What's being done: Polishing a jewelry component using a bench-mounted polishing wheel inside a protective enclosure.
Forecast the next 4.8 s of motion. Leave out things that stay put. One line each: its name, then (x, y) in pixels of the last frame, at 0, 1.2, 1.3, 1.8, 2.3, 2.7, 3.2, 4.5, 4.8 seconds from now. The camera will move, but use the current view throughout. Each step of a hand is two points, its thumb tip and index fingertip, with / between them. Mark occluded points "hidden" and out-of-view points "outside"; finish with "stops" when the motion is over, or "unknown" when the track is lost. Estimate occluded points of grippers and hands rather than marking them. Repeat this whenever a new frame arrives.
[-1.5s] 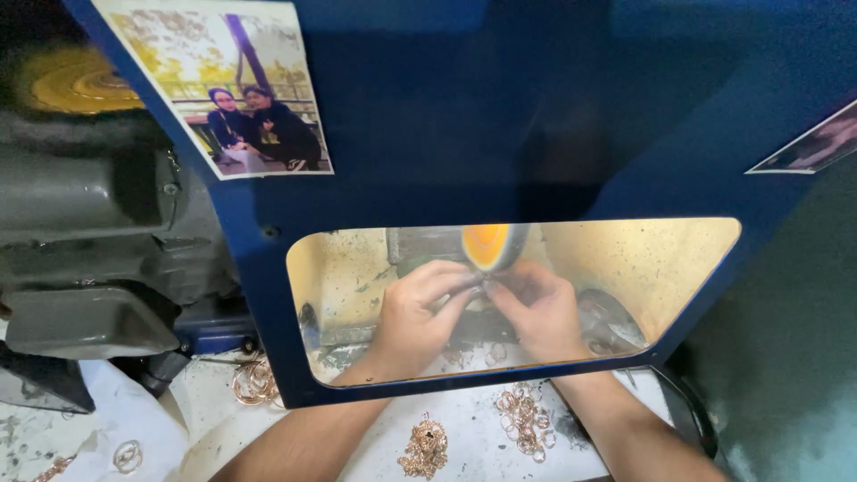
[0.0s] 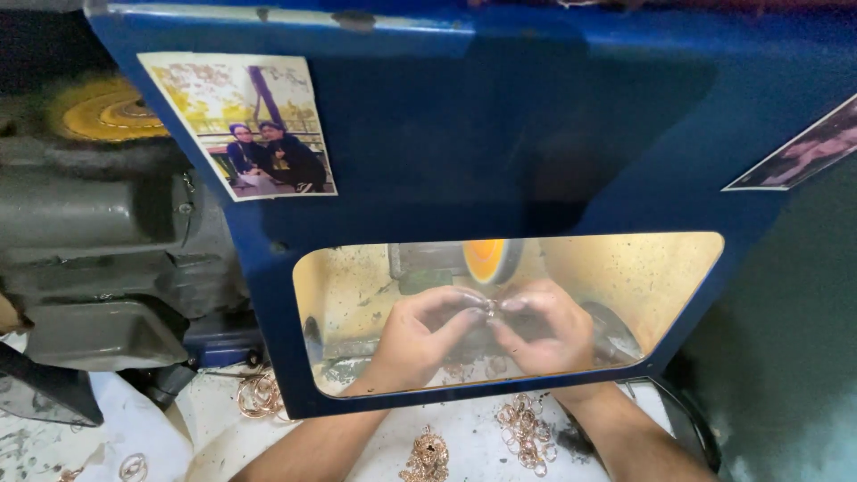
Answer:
right hand: (487, 321)/(503, 303) (496, 303)/(502, 284) (494, 304)/(498, 287) (493, 300)/(499, 287) (495, 299)/(504, 295) (490, 299)/(500, 292) (489, 300)/(507, 298) (540, 402)/(519, 395) (551, 415)/(536, 406)

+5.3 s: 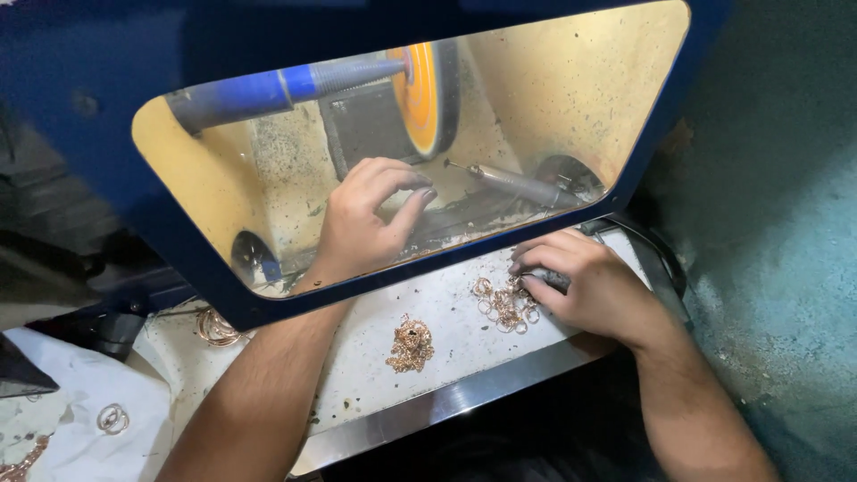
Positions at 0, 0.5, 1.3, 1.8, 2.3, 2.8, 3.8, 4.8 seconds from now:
small rose-gold jewelry ring component: hidden (536, 266) (428, 182) (434, 177) (441, 172) (451, 174) (441, 176) (434, 168)
left hand: (431, 188)/(428, 187) (442, 205)/(437, 198) (427, 186)/(422, 180) (429, 183)/(435, 180) (432, 176)/(433, 169) (444, 183)/(446, 173) (442, 184)/(437, 176) (430, 173)/(428, 172)
right hand: (521, 282)/(516, 270) (542, 273)/(543, 265) (437, 198)/(435, 174) (433, 187)/(445, 171) (440, 180)/(453, 170) (452, 189)/(464, 173) (447, 202)/(445, 183) (437, 169)/(442, 162)

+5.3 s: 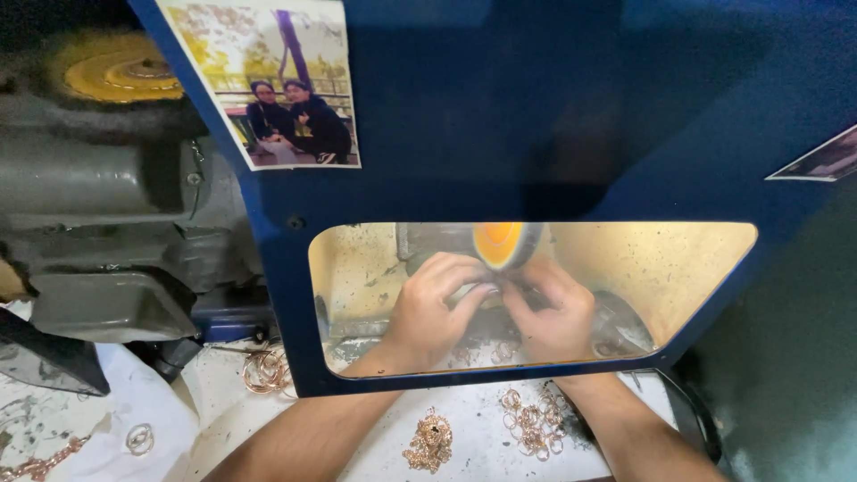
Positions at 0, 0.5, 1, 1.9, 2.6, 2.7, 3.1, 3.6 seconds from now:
left hand: (493, 283)/(490, 280) (491, 280)/(496, 275) (494, 289)/(499, 282) (503, 299)/(508, 293) (494, 296)/(497, 286) (492, 291)/(490, 287) (488, 271)/(486, 281) (483, 271)/(483, 279)
right hand: (501, 278)/(504, 274) (497, 277)/(512, 271) (508, 274)/(510, 272) (515, 289)/(519, 290) (504, 304)/(496, 302) (498, 300)/(489, 299) (485, 283)/(481, 280) (480, 278)/(481, 274)

